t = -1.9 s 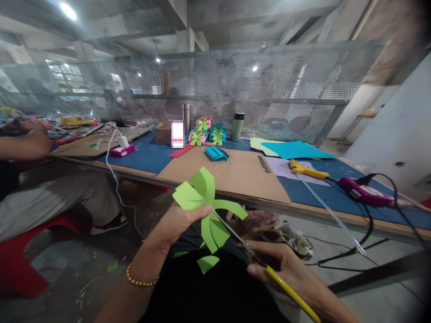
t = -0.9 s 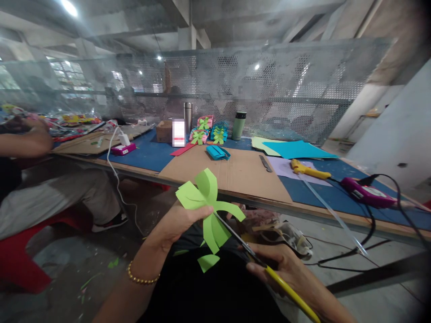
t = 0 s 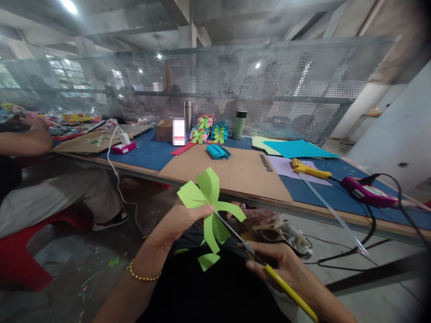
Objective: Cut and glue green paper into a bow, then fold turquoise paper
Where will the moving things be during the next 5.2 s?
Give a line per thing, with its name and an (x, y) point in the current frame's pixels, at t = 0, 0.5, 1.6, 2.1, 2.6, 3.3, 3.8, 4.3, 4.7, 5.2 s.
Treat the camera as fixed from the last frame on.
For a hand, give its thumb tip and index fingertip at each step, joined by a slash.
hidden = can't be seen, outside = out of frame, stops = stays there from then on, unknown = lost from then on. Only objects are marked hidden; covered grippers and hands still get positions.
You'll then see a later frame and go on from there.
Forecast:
green paper bow: (210, 204) (210, 202) (197, 181) (207, 194) (212, 203) stops
scissors with yellow and red handles: (257, 257) (257, 257) (232, 236) (261, 254) stops
left hand: (214, 206)/(212, 191) (215, 204)/(212, 189) (202, 182)/(194, 175) (212, 197)/(206, 187) (216, 205)/(211, 193) stops
right hand: (245, 268)/(239, 265) (247, 267)/(234, 250) (216, 239)/(216, 232) (248, 259)/(239, 248) (244, 264)/(238, 263) (245, 263)/(235, 253) (246, 264)/(236, 254) (246, 263)/(238, 259) (246, 263)/(236, 255) (249, 267)/(237, 255)

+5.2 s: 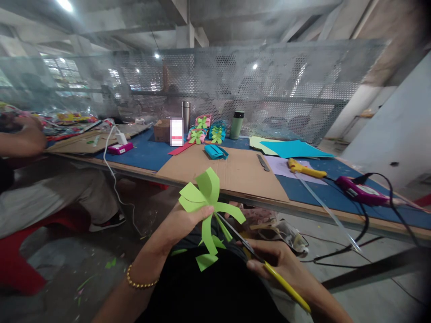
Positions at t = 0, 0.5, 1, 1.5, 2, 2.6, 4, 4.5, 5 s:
green paper bow: (210, 204) (211, 211) (212, 212) (213, 213) (214, 215) (209, 203) (210, 203) (196, 190) (198, 179)
scissors with yellow and red handles: (256, 255) (260, 262) (262, 263) (265, 264) (267, 265) (276, 264) (266, 262) (261, 257) (235, 235)
left hand: (214, 206)/(211, 196) (216, 215)/(217, 204) (217, 217)/(217, 204) (221, 220)/(226, 204) (219, 223)/(225, 208) (215, 206)/(216, 192) (214, 205)/(215, 196) (204, 189)/(200, 185) (204, 180)/(201, 192)
right hand: (246, 266)/(235, 254) (249, 275)/(234, 258) (252, 278)/(243, 272) (254, 279)/(245, 270) (254, 278)/(245, 271) (268, 277)/(257, 268) (256, 273)/(242, 261) (245, 265)/(234, 250) (221, 235)/(218, 233)

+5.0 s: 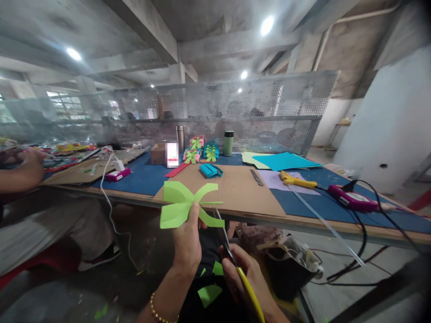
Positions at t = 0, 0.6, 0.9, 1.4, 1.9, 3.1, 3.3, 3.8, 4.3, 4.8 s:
green paper bow: (192, 202) (203, 207) (207, 209) (208, 211) (209, 212) (178, 203) (171, 202) (155, 202) (169, 205) (178, 205)
scissors with yellow and red handles: (232, 258) (230, 255) (233, 255) (233, 256) (234, 256) (255, 188) (257, 192) stops
green paper scraps: (209, 294) (209, 294) (209, 294) (209, 294) (209, 294) (209, 294) (209, 294) (220, 266) hidden hidden
left hand: (198, 202)/(196, 214) (209, 207)/(208, 220) (213, 209)/(212, 221) (215, 211)/(214, 219) (216, 211)/(215, 216) (186, 202)/(181, 201) (178, 201)/(174, 200) (162, 202)/(159, 202) (175, 206)/(173, 203) (184, 203)/(179, 202)
right hand: (219, 260)/(217, 259) (217, 251)/(215, 252) (219, 250)/(216, 248) (219, 250)/(216, 249) (219, 250)/(217, 251) (251, 188)/(252, 188) (245, 190)/(245, 190) (232, 282)/(226, 287) (214, 274)/(217, 283) (259, 275)/(258, 275)

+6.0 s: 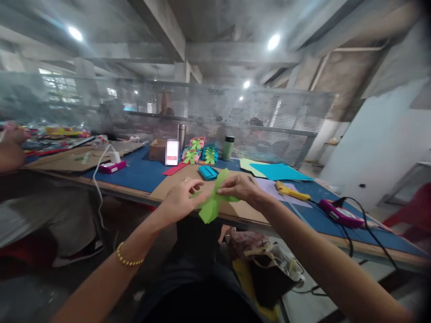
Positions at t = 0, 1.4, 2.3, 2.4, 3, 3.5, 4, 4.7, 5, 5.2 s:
left hand: (208, 194)/(206, 187) (220, 190)/(217, 187) (214, 193)/(219, 192) (217, 191)/(222, 189) (211, 177)/(213, 178) (213, 175)/(210, 172) (213, 199)/(213, 202) (222, 208)/(220, 201) (223, 211)/(221, 202) (224, 212)/(222, 202)
right hand: (216, 191)/(223, 197) (217, 206)/(219, 205) (219, 205)/(220, 205) (218, 205)/(220, 205) (219, 205)/(221, 206) (219, 205)/(223, 208) (214, 209)/(219, 207) (247, 195)/(246, 194) (255, 200)/(256, 201) (256, 199)/(256, 199)

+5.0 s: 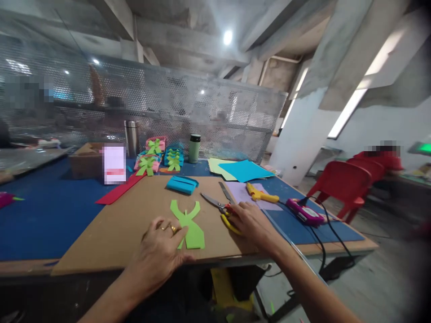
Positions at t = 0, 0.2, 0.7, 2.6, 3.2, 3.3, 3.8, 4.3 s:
scissors with yellow and red handles: (226, 212) (226, 210) (214, 182) stops
yellow hot glue gun: (260, 195) (260, 195) (260, 195) (266, 185) (222, 203) (218, 208) (212, 214) hidden
left hand: (194, 252)/(190, 232) (195, 252)/(191, 232) (198, 258)/(192, 229) (194, 267)/(190, 230) (197, 266)/(189, 225) (198, 266)/(188, 227) (198, 264)/(187, 230) (197, 262)/(187, 229)
right hand: (230, 215)/(230, 215) (231, 213)/(231, 213) (215, 182)/(221, 182) (267, 189)/(266, 193) (227, 211)/(226, 227) (221, 217)/(225, 236) (217, 227)/(212, 223) unknown

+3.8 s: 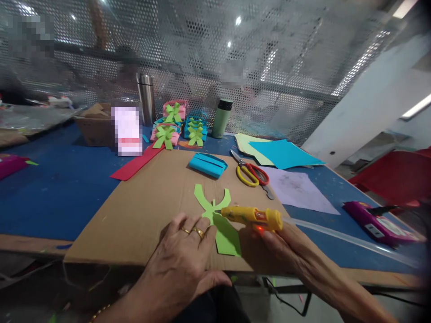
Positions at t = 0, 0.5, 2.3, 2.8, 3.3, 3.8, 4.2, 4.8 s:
yellow hot glue gun: (255, 217) hidden (251, 216) (279, 207) (300, 200) (316, 195) (304, 199) (327, 209)
left hand: (233, 282)/(217, 230) (232, 279)/(217, 230) (232, 279)/(218, 231) (230, 278)/(217, 231) (211, 252)/(213, 228) (206, 248)/(210, 234) (199, 234)/(206, 233) (193, 230)/(194, 244)

